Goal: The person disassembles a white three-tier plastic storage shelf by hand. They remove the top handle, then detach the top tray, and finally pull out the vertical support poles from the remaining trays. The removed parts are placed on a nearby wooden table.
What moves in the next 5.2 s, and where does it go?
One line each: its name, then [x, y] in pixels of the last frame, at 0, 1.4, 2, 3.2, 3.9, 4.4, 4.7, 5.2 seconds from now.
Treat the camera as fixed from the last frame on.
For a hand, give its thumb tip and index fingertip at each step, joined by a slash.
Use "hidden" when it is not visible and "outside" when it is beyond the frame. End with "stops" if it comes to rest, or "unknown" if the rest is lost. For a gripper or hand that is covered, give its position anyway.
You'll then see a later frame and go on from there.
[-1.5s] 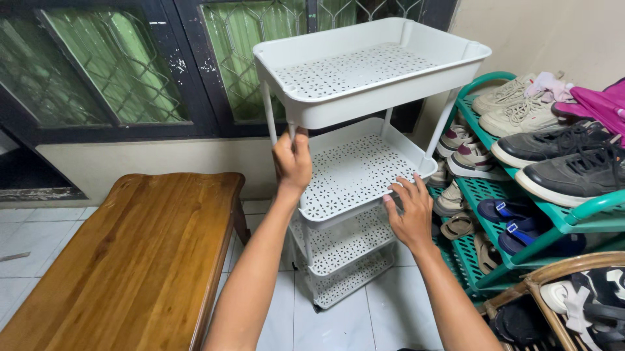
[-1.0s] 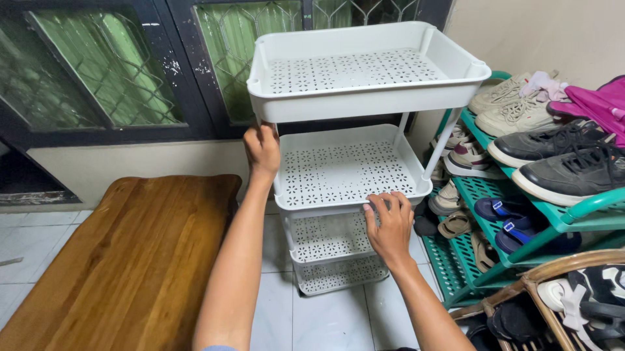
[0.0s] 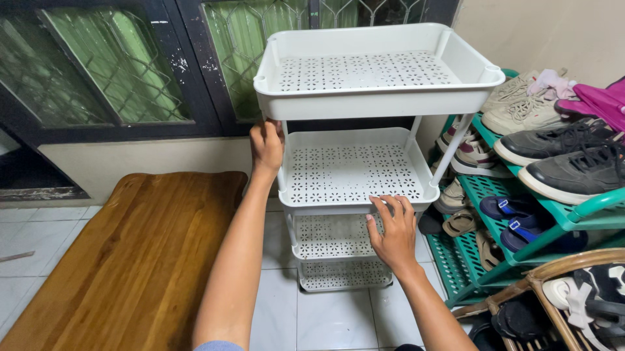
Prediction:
left hand: [269, 121]/[278, 133] [264, 117]/[272, 112] [262, 114]/[267, 106] [251, 110]/[268, 122] [249, 102]/[267, 124] [248, 99]/[265, 122] [245, 98]/[268, 111] [246, 99]/[267, 112]
right hand: [369, 218]/[371, 199] [469, 103]/[478, 84] [468, 105]/[477, 85] [468, 106]/[476, 85] [471, 111]/[473, 87] [469, 113]/[476, 86] [471, 113]/[473, 91] [466, 112]/[468, 94]

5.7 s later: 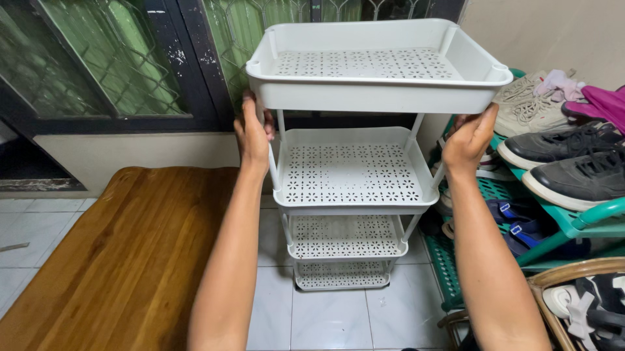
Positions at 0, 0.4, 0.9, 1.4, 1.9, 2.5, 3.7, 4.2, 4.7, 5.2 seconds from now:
left hand: [244, 93]/[266, 109] [443, 138]/[465, 122] [485, 106]/[520, 70] [485, 96]/[521, 61] [481, 94]/[523, 57] [258, 101]/[235, 97] [253, 140]/[270, 143] [276, 174]/[287, 174] [280, 180]/[292, 185] [292, 194]/[299, 193]
right hand: [479, 110]/[469, 106] [468, 112]/[476, 102] [454, 110]/[476, 97] [468, 105]/[479, 93] [465, 106]/[477, 91] [481, 108]/[465, 114] [422, 186]/[449, 176] [375, 210]/[427, 201] [380, 201]/[432, 199] [390, 194]/[437, 186]

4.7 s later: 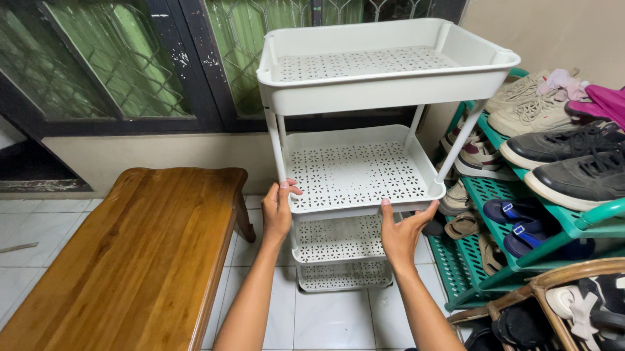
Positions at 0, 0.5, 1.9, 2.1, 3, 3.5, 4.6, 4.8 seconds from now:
white plastic tiered cart: [355, 185] [355, 188] [342, 185] [349, 184] [353, 192] stops
white perforated top tray: [375, 66] [371, 70] [350, 72] [357, 70] [366, 74] stops
left hand: [284, 183]/[296, 188] [296, 197]/[302, 197] [279, 177]/[274, 174] [281, 182]/[284, 182] [319, 219]/[319, 215] [349, 232]/[346, 228] [295, 191]/[305, 181] [298, 192]/[308, 184]
right hand: [384, 203]/[437, 202] [394, 196]/[441, 188] [364, 224]/[383, 200] [373, 222]/[388, 198] [415, 203]/[404, 188] [418, 188]/[409, 176] [353, 228]/[402, 218] [364, 226]/[410, 215]

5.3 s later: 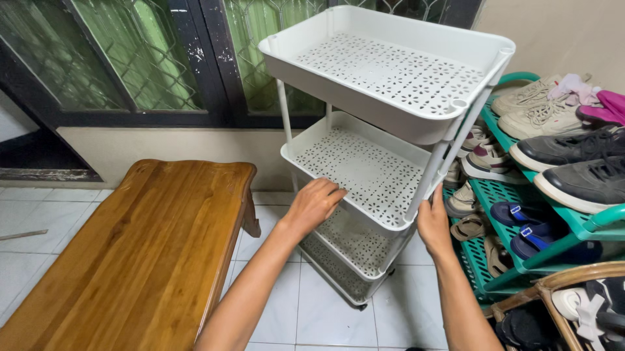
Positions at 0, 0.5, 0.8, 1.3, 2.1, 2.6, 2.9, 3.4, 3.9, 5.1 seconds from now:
white plastic tiered cart: [357, 181] [365, 184] [368, 184] [369, 187] [367, 189] [366, 188] [365, 188] [365, 188] [365, 189] [376, 192]
white perforated top tray: [387, 72] [394, 72] [399, 67] [399, 72] [398, 74] [397, 73] [398, 73] [400, 71] [401, 71] [410, 69]
left hand: [335, 201]/[344, 192] [369, 209]/[378, 198] [382, 209]/[387, 195] [361, 190]/[355, 178] [291, 116]/[301, 120] [292, 119]/[302, 123] [293, 117]/[301, 123] [291, 111]/[301, 128] [291, 102]/[301, 126] [362, 126]/[322, 97]
right hand: [424, 199]/[439, 178] [464, 185]/[471, 171] [403, 214]/[406, 193] [403, 210]/[404, 201] [398, 195]/[415, 178] [391, 127]/[409, 88] [394, 125]/[408, 95] [397, 124]/[413, 91] [400, 121]/[414, 90] [485, 135]/[534, 120]

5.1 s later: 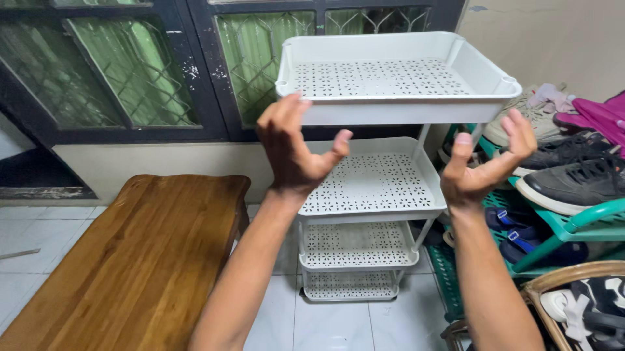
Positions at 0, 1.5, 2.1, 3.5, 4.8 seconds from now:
left hand: [345, 133]/[306, 107] [462, 120]/[500, 102] [460, 119]/[496, 100] [462, 113]/[499, 94] [280, 66]/[295, 82]
right hand: [459, 137]/[502, 121] [469, 126]/[493, 118] [471, 126]/[494, 114] [479, 116]/[466, 127] [511, 82]/[476, 80]

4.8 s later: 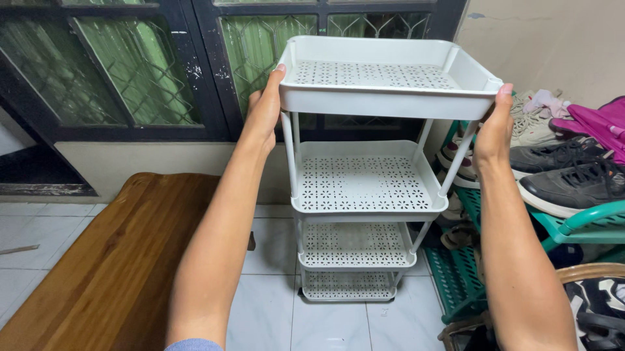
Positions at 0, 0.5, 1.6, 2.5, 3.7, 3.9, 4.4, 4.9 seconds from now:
white perforated top tray: [381, 78] [386, 66] [383, 216] [364, 258] [383, 255] [380, 248] [356, 263] [352, 269]
left hand: [280, 68]/[295, 84] [273, 72]/[289, 81] [268, 261]/[270, 226] [309, 330]/[315, 315] [303, 235]/[286, 184] [280, 248]/[271, 205] [274, 265]/[273, 246] [271, 277]/[265, 267]
right hand: [510, 88]/[476, 85] [523, 79]/[490, 68] [478, 239]/[481, 209] [459, 258]/[452, 236] [484, 279]/[461, 246] [479, 260]/[450, 246] [442, 260]/[432, 253] [436, 270]/[425, 259]

